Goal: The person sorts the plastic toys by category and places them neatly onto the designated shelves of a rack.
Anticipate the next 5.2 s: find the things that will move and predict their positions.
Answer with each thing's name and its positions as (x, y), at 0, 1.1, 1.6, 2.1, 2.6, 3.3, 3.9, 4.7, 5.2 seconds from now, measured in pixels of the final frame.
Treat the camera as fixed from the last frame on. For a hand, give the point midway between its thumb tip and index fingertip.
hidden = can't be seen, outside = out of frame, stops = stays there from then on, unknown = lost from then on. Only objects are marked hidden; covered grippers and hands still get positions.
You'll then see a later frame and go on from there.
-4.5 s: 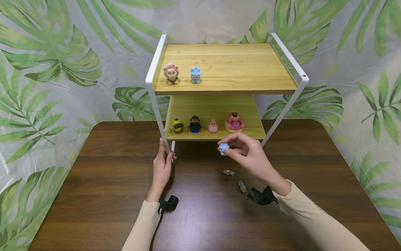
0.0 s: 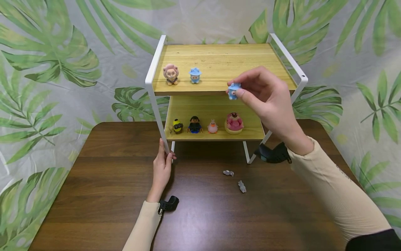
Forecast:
light blue figurine: (234, 91) (225, 75) stops
right hand: (238, 88) (229, 73) (224, 72) (223, 73) (226, 71) (241, 71) (251, 82) (252, 101) (249, 112)

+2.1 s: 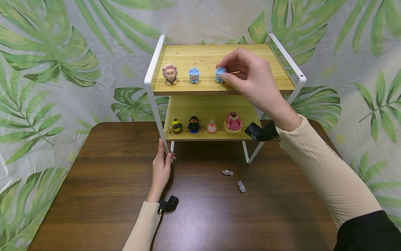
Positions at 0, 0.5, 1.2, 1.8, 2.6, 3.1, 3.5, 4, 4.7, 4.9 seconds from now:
right hand: (222, 73) (225, 71) (240, 71) (250, 82) (251, 101) (248, 111) (245, 122) (244, 132) (238, 148) (237, 152)

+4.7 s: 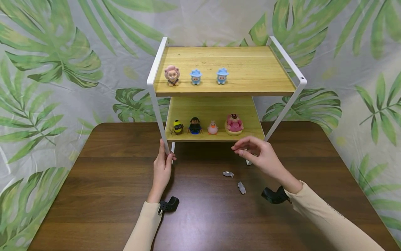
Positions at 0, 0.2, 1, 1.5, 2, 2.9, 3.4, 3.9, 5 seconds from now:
right hand: (239, 149) (238, 153) (232, 169) (230, 169) (230, 172) (228, 174) (226, 176) (226, 176) (227, 166)

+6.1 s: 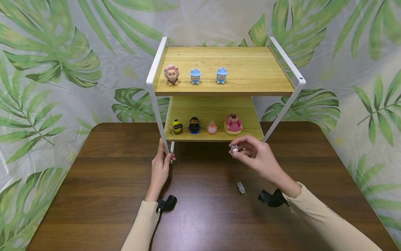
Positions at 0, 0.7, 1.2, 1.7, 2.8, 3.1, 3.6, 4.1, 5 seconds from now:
gray bunny figurine: (234, 151) (238, 140) (240, 130) (243, 117) (246, 90) (248, 82) (248, 73) stops
right hand: (235, 150) (240, 138) (244, 127) (246, 115) (249, 88) (250, 81) (250, 72) (248, 72) (248, 75)

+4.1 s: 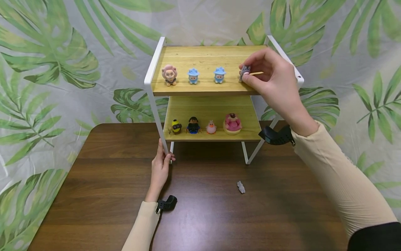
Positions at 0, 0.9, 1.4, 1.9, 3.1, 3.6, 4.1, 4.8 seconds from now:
right hand: (246, 72) (246, 74) (245, 73) (245, 72) (265, 80) (271, 98) (266, 116) (256, 137)

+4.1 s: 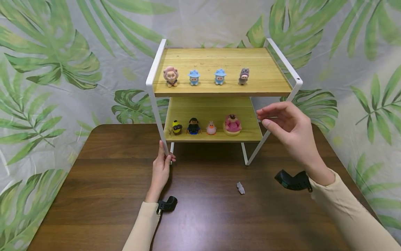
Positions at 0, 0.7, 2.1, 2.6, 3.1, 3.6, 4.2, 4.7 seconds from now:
gray bunny figurine: (241, 188) (241, 188) (241, 188) (241, 188) (241, 188) (239, 185) (237, 181) (238, 176)
right hand: (266, 117) (255, 138) (244, 164) (242, 174) (241, 183) (239, 185) (237, 181) (239, 176)

